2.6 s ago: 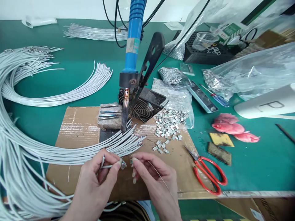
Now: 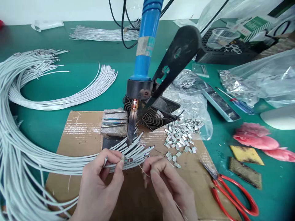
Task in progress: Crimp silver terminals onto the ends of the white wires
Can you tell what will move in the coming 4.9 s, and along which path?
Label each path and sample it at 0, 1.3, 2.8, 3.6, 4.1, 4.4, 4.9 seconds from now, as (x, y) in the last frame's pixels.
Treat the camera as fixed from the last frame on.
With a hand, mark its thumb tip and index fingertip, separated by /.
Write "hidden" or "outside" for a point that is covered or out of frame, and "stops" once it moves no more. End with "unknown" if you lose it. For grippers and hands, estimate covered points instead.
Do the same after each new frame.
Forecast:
white wire: (111, 166) (112, 154) stops
thin solder wire: (148, 176) (169, 183) (170, 183) (169, 181) stops
silver terminal: (127, 160) (129, 148) stops
left hand: (120, 160)/(120, 170) (122, 149)/(122, 156) (120, 145)/(121, 154) (120, 146)/(122, 154) (120, 147)/(122, 154) (120, 148)/(120, 155) (121, 148)/(122, 155)
right hand: (151, 165)/(151, 183) (139, 152)/(144, 166) (139, 152)/(142, 166) (138, 150)/(142, 163) stops

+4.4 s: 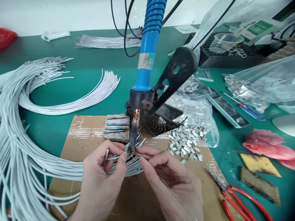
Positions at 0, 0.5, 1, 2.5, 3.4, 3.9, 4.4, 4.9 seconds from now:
thin solder wire: (171, 192) (171, 192) (171, 191) (169, 192) (168, 191) (166, 192) (166, 192) (163, 191)
right hand: (140, 158)/(145, 173) (140, 157)/(144, 173) (140, 157)/(144, 172) (139, 159)/(143, 173) (139, 160)/(142, 173) (139, 160)/(141, 173) (139, 162)/(140, 171) (139, 160)/(138, 168)

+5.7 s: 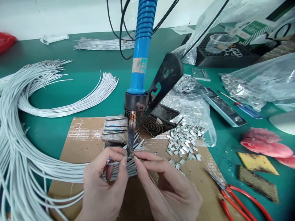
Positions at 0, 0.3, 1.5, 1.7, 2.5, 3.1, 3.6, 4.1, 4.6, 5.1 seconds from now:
white wire: (113, 163) (113, 163) (126, 200) (128, 207) (121, 216) (125, 201) (123, 203) (126, 202) (122, 205) (122, 202)
thin solder wire: (159, 192) (158, 193) outside outside outside outside outside outside (188, 219) outside
silver terminal: (130, 157) (130, 157) (155, 202) (160, 212) (158, 210) hidden hidden hidden hidden hidden
silver terminal: hidden hidden (181, 173) (177, 176) (181, 187) (138, 195) (139, 196) (137, 190) (133, 188) (135, 188)
right hand: (137, 161)/(136, 169) (138, 161)/(135, 168) (185, 173)/(185, 173) (180, 176)/(180, 177) (177, 188)/(178, 184) (138, 195)/(132, 194) (141, 195)/(137, 208) (139, 192)/(136, 203) (148, 185)/(145, 186) (138, 192)/(133, 189)

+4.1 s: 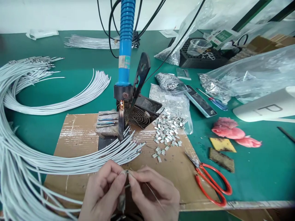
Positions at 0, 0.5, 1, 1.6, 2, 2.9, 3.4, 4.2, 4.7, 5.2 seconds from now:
white wire: (118, 182) (114, 185) (114, 182) (109, 182) (108, 181) (108, 180) (108, 179) (110, 178) (110, 177) (110, 174)
thin solder wire: (153, 193) (167, 186) (159, 191) (163, 189) (159, 189) (159, 184) (157, 191) (158, 182) (159, 182) (157, 185)
silver terminal: (128, 172) (125, 171) (126, 170) (125, 169) (126, 169) (127, 168) (127, 168) (127, 167) (128, 167) (128, 165)
left hand: (129, 170)/(124, 186) (129, 166)/(118, 176) (128, 167)/(118, 175) (127, 166)/(119, 176) (128, 167)/(119, 176) (129, 168)/(120, 174) (126, 169)/(121, 172) (128, 170)/(122, 175) (129, 170)/(123, 175) (126, 167)/(121, 171)
right hand: (129, 174)/(127, 182) (137, 166)/(134, 167) (128, 173)/(125, 171) (131, 170)/(129, 165) (128, 171)/(124, 168) (129, 168)/(126, 167) (132, 171)/(127, 166) (129, 164)/(127, 168) (130, 163)/(127, 164) (140, 159)/(129, 158)

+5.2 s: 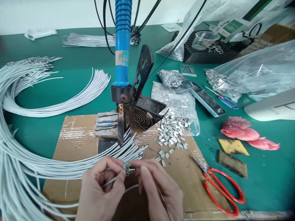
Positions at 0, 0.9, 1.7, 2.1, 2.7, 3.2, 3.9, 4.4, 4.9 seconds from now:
white wire: (110, 182) (106, 163) (105, 156) (105, 156) (105, 157) stops
thin solder wire: (161, 196) (148, 187) (155, 179) (156, 180) (156, 180) (156, 182) (155, 182) (154, 182) (153, 183)
silver terminal: (129, 171) (122, 152) (122, 147) stops
left hand: (127, 173)/(122, 178) (120, 154)/(115, 160) (120, 148)/(117, 152) (120, 146)/(116, 151) (120, 149)/(118, 152) (118, 147)/(115, 151) (119, 147)/(117, 151) (115, 151)/(114, 154) (118, 150)/(116, 153)
right hand: (142, 166)/(130, 164) (134, 162)/(135, 175) (134, 154)/(137, 165) (134, 154)/(137, 167) (133, 154)/(136, 166) (132, 155)/(134, 165) stops

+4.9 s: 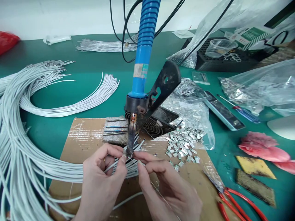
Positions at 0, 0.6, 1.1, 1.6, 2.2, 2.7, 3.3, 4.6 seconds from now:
white wire: (112, 166) (112, 166) (112, 166) (112, 167) (111, 167) (112, 167) (112, 167) (111, 177)
thin solder wire: (164, 200) (163, 199) (162, 199) (161, 199) (161, 198) (160, 198) (160, 197) (167, 206)
silver terminal: (130, 157) (130, 157) (130, 157) (131, 157) (131, 157) (131, 157) (130, 158) (130, 164)
left hand: (126, 158)/(124, 161) (126, 157)/(124, 163) (127, 157)/(124, 162) (125, 158)/(123, 163) (123, 158)/(122, 164) (125, 158)/(124, 165) (126, 159)/(124, 165) (126, 165)/(122, 172)
right hand: (140, 164)/(142, 177) (139, 164)/(141, 175) (139, 163)/(140, 175) (139, 164)/(140, 175) (138, 164)/(138, 173) (138, 163)/(139, 173) (138, 163)/(137, 172) (143, 161)/(136, 166)

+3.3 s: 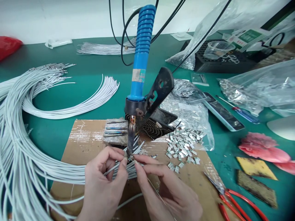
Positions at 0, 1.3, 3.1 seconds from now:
white wire: (112, 168) (112, 178) (129, 200)
thin solder wire: (160, 198) (167, 207) (169, 217)
silver terminal: (130, 159) (130, 166) (135, 186)
left hand: (126, 160)/(124, 166) (126, 166)/(123, 173) (140, 203)/(127, 197)
right hand: (138, 164)/(137, 173) (143, 162)/(137, 167) (137, 176)/(138, 193)

